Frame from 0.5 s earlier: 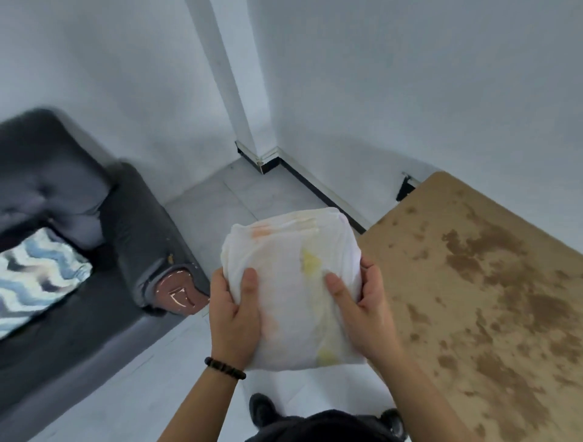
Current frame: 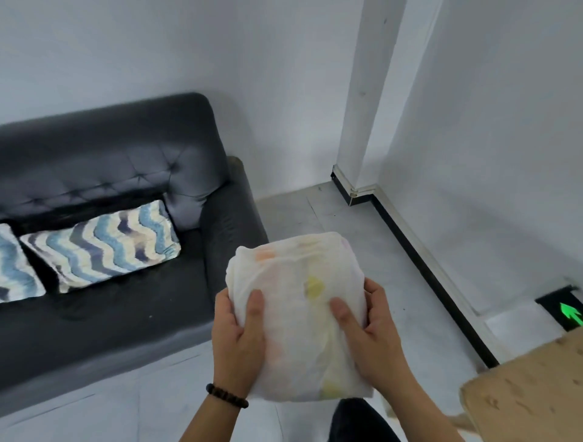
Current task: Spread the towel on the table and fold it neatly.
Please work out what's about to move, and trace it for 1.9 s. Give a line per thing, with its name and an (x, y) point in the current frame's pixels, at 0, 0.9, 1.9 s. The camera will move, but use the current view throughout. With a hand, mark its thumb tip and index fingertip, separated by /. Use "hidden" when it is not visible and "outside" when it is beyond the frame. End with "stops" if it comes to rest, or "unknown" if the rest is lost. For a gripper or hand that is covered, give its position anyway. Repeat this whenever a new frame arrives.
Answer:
folded white towel with yellow and orange spots: (297, 314) (227, 188) (226, 194)
left hand: (256, 293)/(250, 289) (208, 178)/(207, 186) (222, 215)/(215, 208)
right hand: (335, 302)/(353, 280) (237, 168)/(248, 168) (240, 209)/(243, 198)

